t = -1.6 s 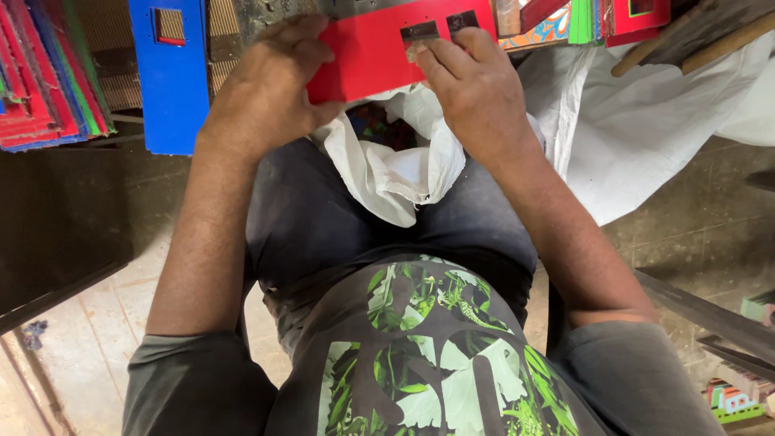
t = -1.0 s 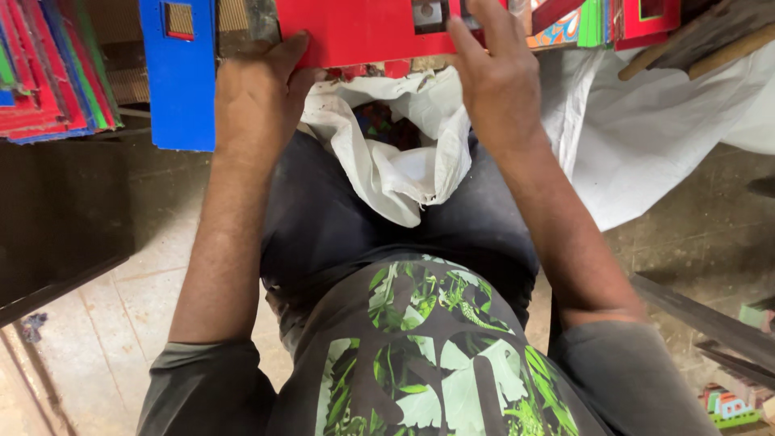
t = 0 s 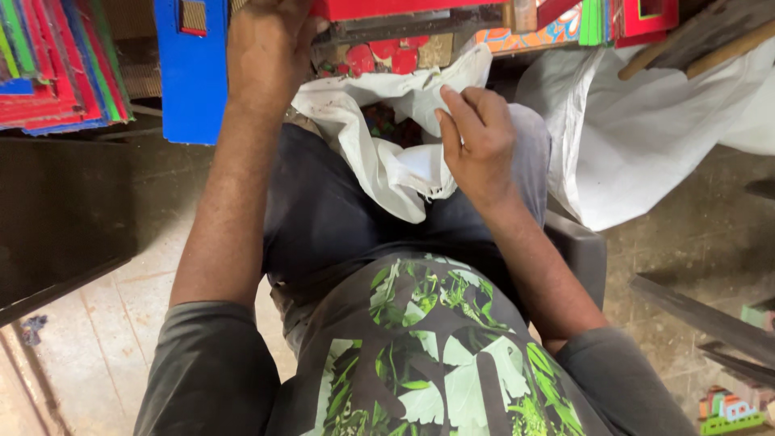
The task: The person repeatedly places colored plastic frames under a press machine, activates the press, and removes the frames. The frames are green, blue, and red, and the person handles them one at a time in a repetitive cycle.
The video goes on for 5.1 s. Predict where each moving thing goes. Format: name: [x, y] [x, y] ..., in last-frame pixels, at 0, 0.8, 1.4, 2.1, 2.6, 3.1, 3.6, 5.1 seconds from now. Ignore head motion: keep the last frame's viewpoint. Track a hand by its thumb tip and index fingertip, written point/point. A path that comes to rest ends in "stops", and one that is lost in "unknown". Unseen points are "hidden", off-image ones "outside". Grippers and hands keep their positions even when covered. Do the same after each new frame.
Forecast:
red plastic frame with square holes: [406, 6] [403, 8] [383, 10] [423, 78] [656, 36] [630, 4] [661, 2] [661, 2]
blue plastic frame with square holes: [194, 61] [194, 61] [194, 61] [194, 61] [187, 42] [193, 84] [415, 76] [400, 14]
left hand: [318, 28]/outside [319, 28]/outside [323, 28]/outside [327, 112]/[315, 72] [230, 123]/[160, 99] [205, 188]/[146, 153] [340, 143]/[336, 68] [328, 66]/[305, 24]
right hand: [440, 117]/[445, 94] [453, 85]/[460, 60] [485, 12]/outside [498, 123]/[481, 99] [641, 123]/[652, 103] outside [421, 140]/[416, 101] [489, 54]/[475, 35]

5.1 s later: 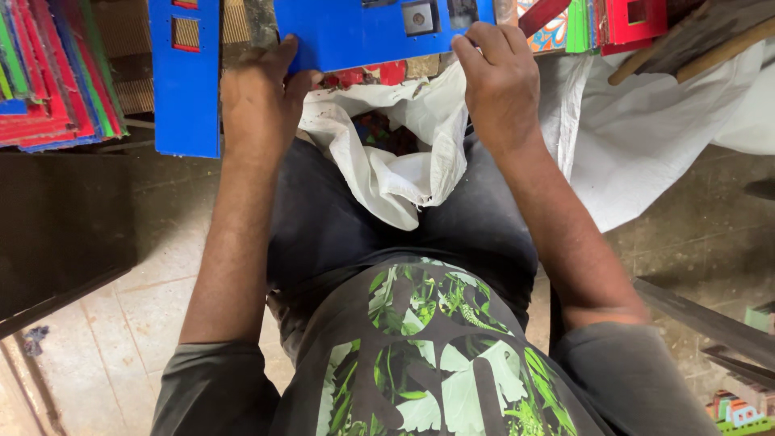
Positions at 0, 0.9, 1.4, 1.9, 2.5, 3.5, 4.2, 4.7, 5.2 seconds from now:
blue plastic frame with square holes: [381, 27] [396, 13] outside outside [343, 28] [357, 97] [625, 27] outside outside
blue plastic frame with square holes: [186, 68] [186, 68] [186, 68] [186, 68] [186, 68] [186, 68] [182, 48] [163, 95] [258, 109]
left hand: [316, 76]/[292, 35] [314, 45]/outside [319, 48]/[291, 0] [322, 49]/[294, 3] [310, 48]/[281, 9] [298, 111]/[278, 85] [218, 124]/[167, 113] [203, 184]/[137, 160] [244, 199]/[192, 145]
right hand: [476, 61]/[462, 43] [593, 59]/[600, 55] unknown

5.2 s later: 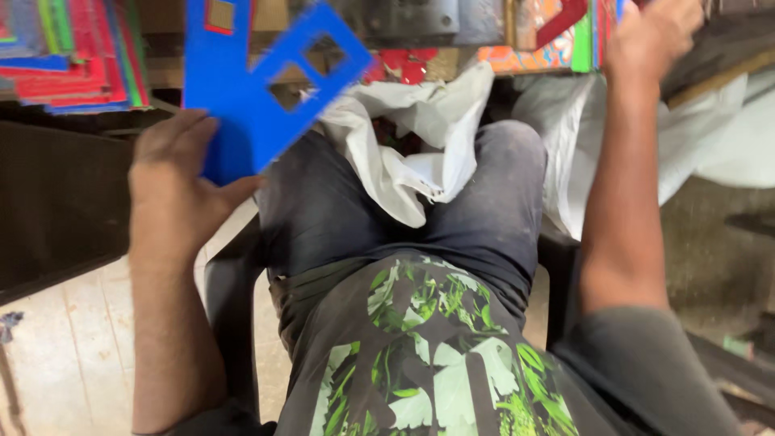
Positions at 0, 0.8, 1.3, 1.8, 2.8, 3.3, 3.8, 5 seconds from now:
blue plastic frame with square holes: [620, 8] [612, 29] [612, 29] [612, 29] [612, 29] [612, 29] [612, 29] hidden
blue plastic frame with square holes: [276, 99] [413, 62] [395, 26] [394, 21] [394, 25] [410, 10] [394, 17] [621, 39]
left hand: [255, 182]/[214, 126] [359, 109]/[355, 63] [332, 56]/[320, 23] [327, 40]/[309, 11] [333, 43]/[319, 21] [346, 39]/[329, 10] [334, 36]/[320, 12] [238, 124]/[171, 86]
right hand: [635, 7]/outside [439, 95]/[436, 69] [456, 56]/[452, 31] [446, 78]/[446, 60] [467, 52]/[471, 22] [481, 40]/[479, 18] [477, 36]/[483, 13] [611, 55]/[636, 41]

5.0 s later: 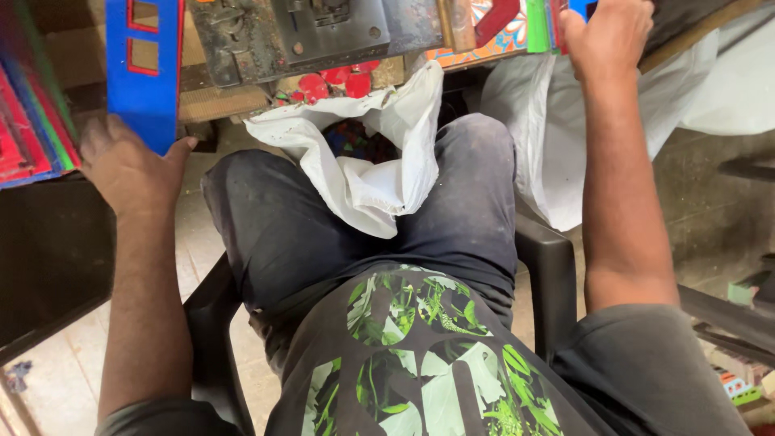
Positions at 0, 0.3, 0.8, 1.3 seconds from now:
blue plastic frame with square holes: [584, 8] outside [566, 15] [566, 15]
blue plastic frame with square holes: [143, 75] [149, 78] [211, 163] [349, 79]
left hand: [192, 148]/[110, 120] [188, 149]/[119, 121] [200, 236]/[148, 188] [304, 134]/[292, 81]
right hand: [575, 26]/[600, 8] [567, 17]/[599, 5] [417, 179]/[416, 145] [394, 108]/[385, 84]

